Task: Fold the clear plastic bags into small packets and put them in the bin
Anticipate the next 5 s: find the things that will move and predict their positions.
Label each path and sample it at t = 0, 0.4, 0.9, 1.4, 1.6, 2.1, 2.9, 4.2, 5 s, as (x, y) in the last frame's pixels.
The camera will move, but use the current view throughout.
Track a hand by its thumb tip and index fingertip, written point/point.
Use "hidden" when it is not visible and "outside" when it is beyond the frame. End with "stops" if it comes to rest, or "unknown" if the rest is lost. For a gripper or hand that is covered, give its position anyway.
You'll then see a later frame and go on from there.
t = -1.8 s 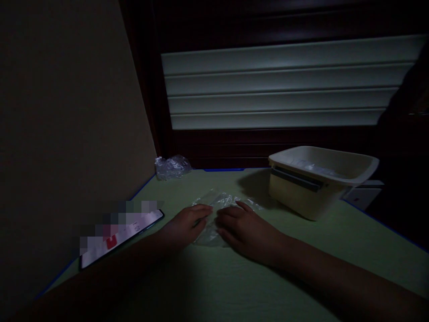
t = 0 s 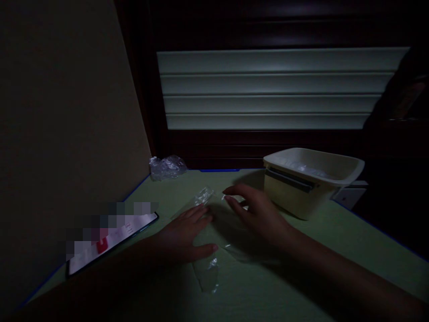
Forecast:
clear plastic bag: (220, 231) (223, 235) (225, 235) (228, 236) (231, 238) (222, 239) (225, 236) (230, 231) (229, 229)
left hand: (214, 250)/(213, 217) (215, 249)/(211, 214) (215, 249)/(212, 214) (214, 249)/(212, 214) (213, 240)/(214, 213) (206, 231)/(204, 211) (209, 241)/(215, 223) (212, 230)/(210, 239) (217, 247)/(216, 249)
right hand: (226, 197)/(221, 195) (226, 224)/(227, 207) (257, 222)/(253, 198) (264, 248)/(257, 220) (281, 249)/(272, 221) (219, 218)/(216, 201) (229, 234)/(232, 241) (236, 220)/(237, 223) (230, 252)/(218, 228)

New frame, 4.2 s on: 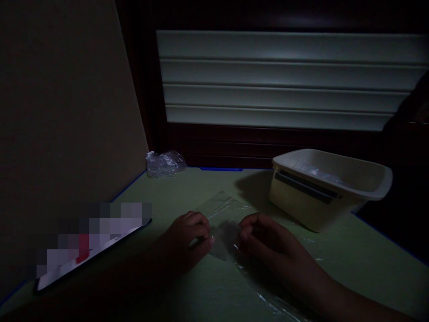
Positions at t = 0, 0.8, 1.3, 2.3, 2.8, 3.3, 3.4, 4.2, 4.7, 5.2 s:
left hand: (210, 240)/(207, 249) (216, 261)/(215, 263) (218, 259)/(218, 257) (213, 268)/(220, 271) (214, 258)/(218, 268) unknown
right hand: (240, 232)/(241, 235) (231, 271)/(217, 238) (239, 257)/(231, 232) (244, 292)/(244, 293) (246, 299)/(233, 258) (245, 245)/(235, 235) (246, 246)/(234, 234) (236, 276)/(223, 245) (240, 252)/(229, 239) (249, 297)/(241, 303)

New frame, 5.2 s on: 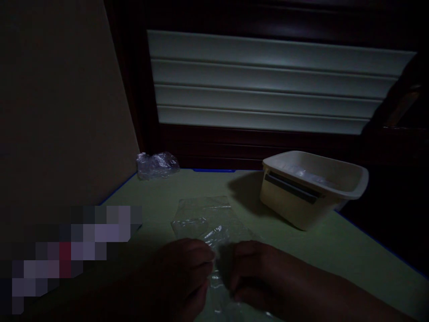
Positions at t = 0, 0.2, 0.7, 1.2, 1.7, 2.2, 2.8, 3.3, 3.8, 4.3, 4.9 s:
left hand: (203, 276)/(219, 279) (196, 278)/(223, 271) (205, 267)/(207, 281) (211, 280)/(204, 288) (212, 291)/(203, 295) (210, 290)/(221, 284) (211, 278)/(210, 287) (201, 255)/(210, 250) (211, 279)/(211, 285) (212, 280)/(211, 285) (210, 284)/(215, 283)
right hand: (240, 299)/(232, 306) (238, 285)/(230, 295) (249, 282)/(219, 270) (229, 271)/(228, 283) (227, 260)/(229, 269) (226, 258)/(229, 263) (232, 268)/(222, 275) (230, 283)/(222, 287) (250, 253)/(236, 254) (236, 267)/(232, 276) (237, 286)/(233, 292)

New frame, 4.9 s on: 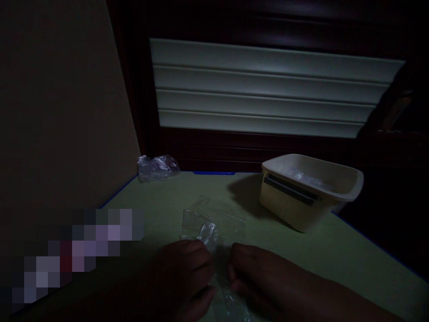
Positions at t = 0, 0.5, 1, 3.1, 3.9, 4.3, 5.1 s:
left hand: (212, 286)/(217, 285) (208, 273)/(207, 289) (211, 281)/(208, 292) (214, 287)/(207, 291) (204, 307)/(200, 302) (208, 306)/(207, 301) (207, 320)/(207, 307)
right hand: (239, 287)/(235, 293) (242, 294)/(235, 299) (234, 282)/(232, 290) (249, 247)/(241, 250) (237, 287)/(235, 305) (238, 285)/(234, 286) (223, 272)/(231, 276)

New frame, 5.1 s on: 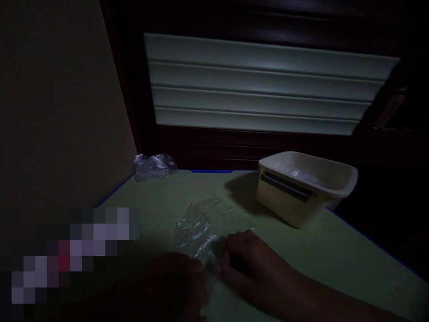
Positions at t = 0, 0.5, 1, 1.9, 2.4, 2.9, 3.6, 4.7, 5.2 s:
clear plastic bag: (211, 241) (212, 241) (213, 240) (213, 242) (220, 258) (227, 271) (225, 262) (229, 272) (229, 272)
right hand: (219, 268)/(227, 273) (220, 263)/(224, 260) (218, 262)/(226, 267) (235, 265)/(223, 267) (242, 242)/(230, 244) unknown

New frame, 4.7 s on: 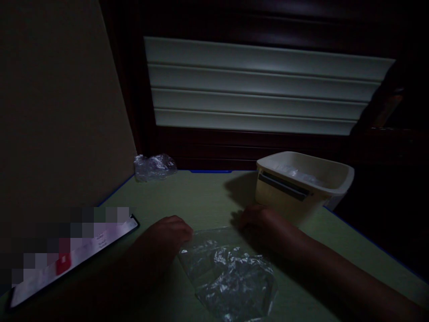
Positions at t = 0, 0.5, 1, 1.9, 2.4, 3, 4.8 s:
clear plastic bag: (228, 270) (228, 270) (230, 268) (232, 260) (223, 253) (227, 255) (226, 256)
left hand: (181, 237)/(193, 243) (182, 248)/(194, 246) (185, 245)/(191, 248) (194, 238)/(194, 235) (187, 226)/(186, 231) (188, 240)/(194, 230) (181, 254)/(189, 261)
right hand: (249, 227)/(238, 236) (226, 236)/(209, 236) unknown

